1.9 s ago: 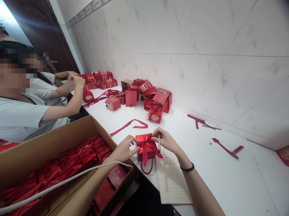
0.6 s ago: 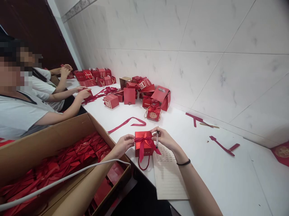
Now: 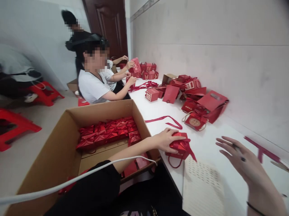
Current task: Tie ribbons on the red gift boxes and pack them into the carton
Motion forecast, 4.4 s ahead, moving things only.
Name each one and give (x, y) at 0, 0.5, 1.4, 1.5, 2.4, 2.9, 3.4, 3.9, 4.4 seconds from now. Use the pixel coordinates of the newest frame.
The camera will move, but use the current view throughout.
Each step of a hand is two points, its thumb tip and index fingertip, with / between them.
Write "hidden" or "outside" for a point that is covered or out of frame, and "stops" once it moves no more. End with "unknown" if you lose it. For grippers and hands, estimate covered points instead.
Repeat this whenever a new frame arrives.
red gift box with ribbon bow and cord handle: (179, 146) (135, 122) (130, 138) (130, 138) hidden hidden hidden hidden hidden
clear pen with black ends: (238, 152) (205, 154) (227, 212) (229, 212) (246, 215) (242, 201) (243, 203) stops
left hand: (177, 152)/(186, 138) (125, 117)/(134, 122) (124, 145)/(126, 134) (124, 145)/(126, 134) (193, 155)/(193, 153) (190, 158)/(192, 156) stops
right hand: (221, 143)/(220, 139) (193, 148)/(193, 145) (220, 197)/(224, 201) (220, 197)/(224, 201) (237, 191)/(229, 186) (222, 177)/(227, 187) (221, 182)/(233, 198) (223, 183)/(235, 199) (224, 185)/(236, 199)

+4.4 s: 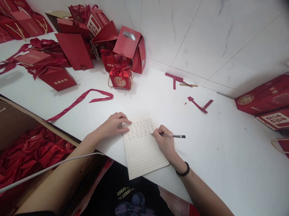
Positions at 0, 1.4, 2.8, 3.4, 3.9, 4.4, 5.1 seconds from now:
red gift box with round gold emblem: (121, 78) (119, 77) (12, 196) (33, 181) hidden hidden hidden
clear pen with black ends: (168, 136) (174, 134) hidden hidden (178, 138) (176, 136) (173, 133)
lined paper notepad: (144, 147) (139, 149) (139, 149) (139, 149) (139, 149) (144, 149) (145, 149)
left hand: (128, 129)/(131, 125) (126, 79)/(106, 65) (11, 213)/outside (42, 189)/(21, 180) (26, 147)/(21, 146) (153, 120)/(152, 120) (154, 129)/(153, 125)
right hand: (156, 131)/(164, 136) (164, 120)/(160, 129) unknown

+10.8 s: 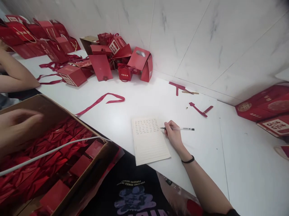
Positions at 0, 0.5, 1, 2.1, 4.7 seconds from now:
red gift box with double-happiness label: (72, 75) (72, 75) (72, 75) (72, 75) (96, 91)
clear pen with black ends: (178, 128) (181, 132) (156, 133) (156, 134) (168, 125)
lined paper notepad: (149, 140) (150, 140) (147, 141) (147, 140) (143, 132)
right hand: (164, 122)/(168, 129) (165, 123)/(169, 128) (143, 130)/(149, 137) (143, 132)/(150, 137) (154, 118)/(159, 127)

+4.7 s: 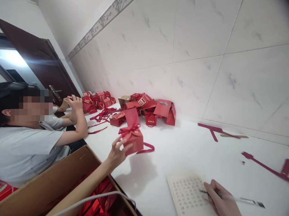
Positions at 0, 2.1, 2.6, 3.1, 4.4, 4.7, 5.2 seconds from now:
red gift box with double-happiness label: (132, 140) outside outside outside hidden hidden hidden
clear pen with black ends: (233, 198) hidden hidden (225, 204) (216, 211) (218, 213) (220, 215)
lined paper notepad: (192, 199) (192, 199) (192, 199) (192, 199) outside stops
left hand: (127, 149)/(131, 144) outside unknown

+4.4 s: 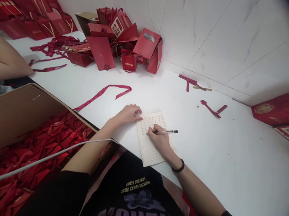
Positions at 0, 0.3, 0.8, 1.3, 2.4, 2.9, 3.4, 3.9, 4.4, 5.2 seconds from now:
red gift bag with handle cutout: (149, 47) (149, 47) (149, 47) (149, 47) (147, 47) (145, 42) (200, 87) (251, 133) (238, 144) (237, 165)
clear pen with black ends: (163, 132) (163, 133) (165, 134) (167, 132) hidden (171, 123) (216, 138) outside outside outside
lined paper notepad: (154, 139) (153, 138) (153, 138) (153, 139) (149, 123) stops
left hand: (141, 118)/(141, 115) (142, 118)/(141, 115) (142, 118)/(140, 115) (142, 119)/(141, 115) (140, 60)/(139, 63) (140, 44)/(138, 45) (190, 53)/(184, 59) (258, 91)/(248, 96) (272, 94)/(284, 99) unknown

